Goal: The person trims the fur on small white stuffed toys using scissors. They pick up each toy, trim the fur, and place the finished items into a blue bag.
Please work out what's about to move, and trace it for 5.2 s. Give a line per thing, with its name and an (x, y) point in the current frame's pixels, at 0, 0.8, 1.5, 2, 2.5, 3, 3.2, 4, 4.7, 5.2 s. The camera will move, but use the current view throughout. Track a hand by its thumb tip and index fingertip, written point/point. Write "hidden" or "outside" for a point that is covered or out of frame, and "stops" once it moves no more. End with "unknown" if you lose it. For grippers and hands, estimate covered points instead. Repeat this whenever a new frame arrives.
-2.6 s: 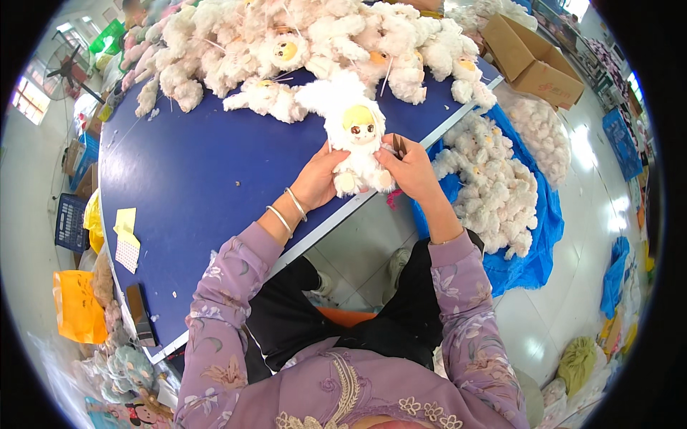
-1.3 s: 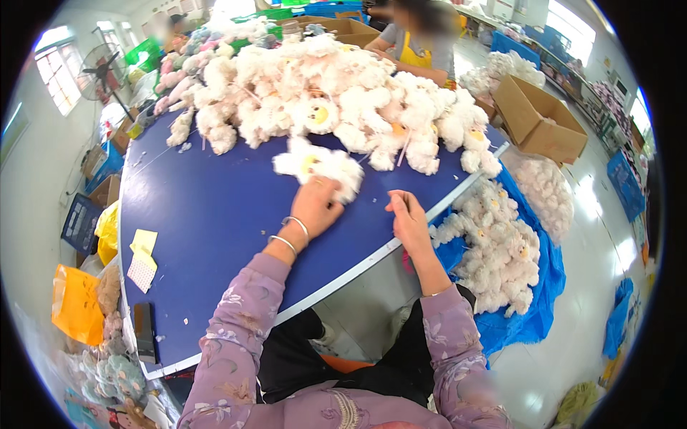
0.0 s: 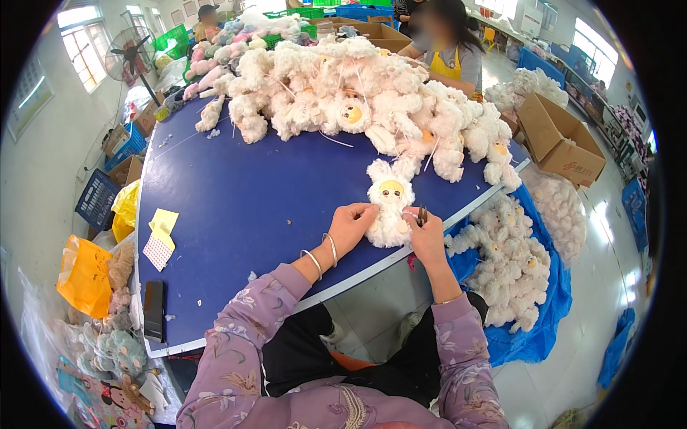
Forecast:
small dark thread scissors: (422, 216) (412, 218) (412, 221) (408, 216) (420, 214) (424, 213) (417, 223) hidden hidden hidden
white plush bunny doll: (499, 160) (499, 160) (499, 160) (499, 160) (499, 160) (499, 160) (499, 160) (499, 160) (505, 156) (477, 162)
right hand: (404, 215)/(406, 210) (398, 222)/(402, 220) (392, 220)/(406, 203) (393, 215)/(398, 213) (410, 214)/(401, 218) (411, 212)/(404, 221) (399, 219)/(400, 215) (438, 180)/(441, 171) (509, 168)/(513, 169) (512, 168)/(508, 149)

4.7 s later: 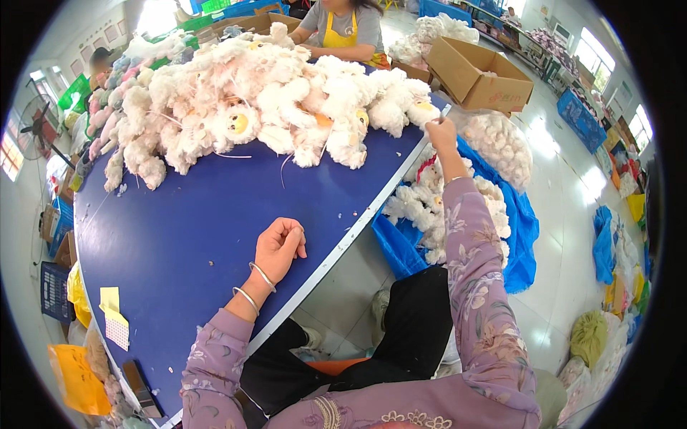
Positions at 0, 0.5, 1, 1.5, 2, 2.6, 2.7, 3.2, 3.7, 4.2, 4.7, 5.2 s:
small dark thread scissors: hidden hidden hidden (337, 183) (373, 181) (394, 175) (385, 187) (358, 211) (352, 216) (362, 212) (358, 212) (413, 174)
white plush bunny doll: (423, 110) (380, 143) (312, 240) (311, 234) (336, 248) (352, 250) (342, 242) (320, 226) (317, 225) (311, 203) (313, 206) (359, 157)
left hand: (299, 228)/(302, 232) (293, 230)/(298, 211) (315, 258)/(314, 222) (324, 251)/(316, 224) (348, 265)/(346, 239) (364, 262)/(358, 234) (358, 251)/(348, 225) (339, 233)/(325, 215) (326, 227)/(314, 214) (304, 216)/(302, 219) (317, 228)/(317, 228) (317, 221)/(312, 208)
right hand: (431, 121)/(436, 120) (430, 132)/(419, 110) (321, 192)/(317, 190) (312, 194)/(313, 194) (351, 190)/(358, 202) (374, 176)/(375, 193) (363, 192)/(363, 200) (337, 218)/(335, 197) (336, 223)/(338, 205) (343, 213)/(341, 207) (339, 215)/(340, 213) (393, 169)/(394, 166)

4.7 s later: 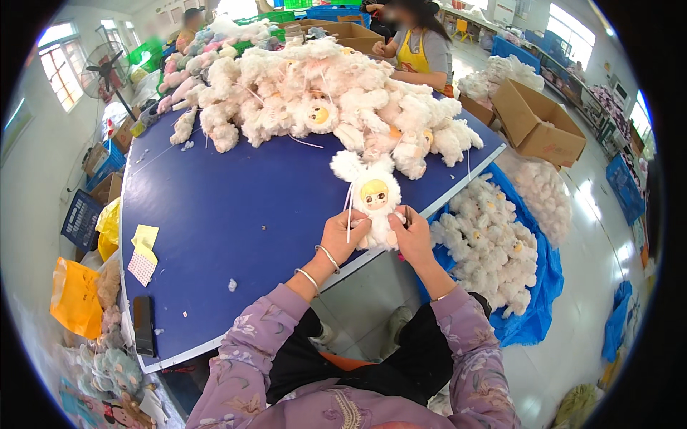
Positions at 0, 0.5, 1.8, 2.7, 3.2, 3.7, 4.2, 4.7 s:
small dark thread scissors: (407, 218) (461, 192) hidden (400, 199) (398, 202) stops
white plush bunny doll: (372, 198) (421, 165) hidden hidden hidden hidden hidden hidden
white plush bunny doll: (455, 137) (455, 137) (473, 143) (315, 191) (353, 190) stops
left hand: (368, 222)/(367, 223) (370, 214)/(368, 204) (379, 223)/(383, 220) (353, 204)/(352, 197) (365, 228)/(369, 210) (346, 196)/(357, 199) (348, 206)/(356, 197) (353, 212)/(358, 203)
right hand: (390, 216)/(390, 214) (446, 185)/(447, 183) (467, 151)/(481, 146) (389, 199)/(383, 200) (382, 198)/(379, 193) (377, 205)/(376, 205) stops

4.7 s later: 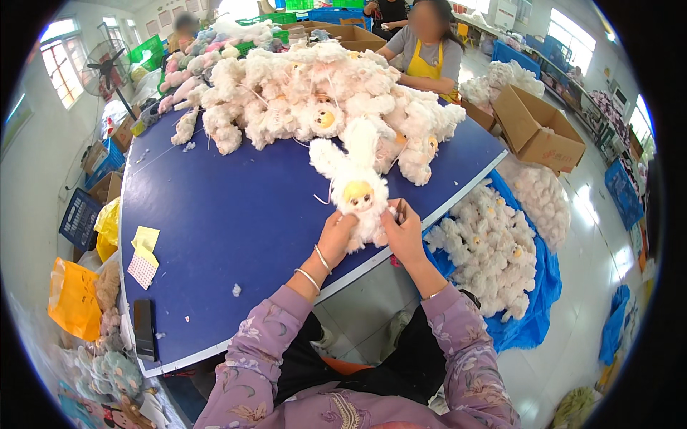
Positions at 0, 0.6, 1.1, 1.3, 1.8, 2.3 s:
small dark thread scissors: (400, 211) (382, 218) (387, 212) (401, 210) (427, 172) (408, 196)
white plush bunny doll: (357, 192) (358, 193) (364, 196) (374, 178) (514, 150) hidden
white plush bunny doll: (419, 154) (419, 154) (419, 154) (419, 154) (421, 153) (396, 173)
left hand: (359, 217)/(364, 208) (355, 205)/(344, 205) (358, 215)/(353, 208) (357, 214)/(353, 200) (360, 214)/(357, 200) (369, 211)/(347, 190)
right hand: (384, 212)/(384, 209) (363, 223)/(378, 205) (376, 215)/(382, 210) (394, 204)/(400, 200) (418, 171)/(429, 168) (394, 205)/(399, 197)

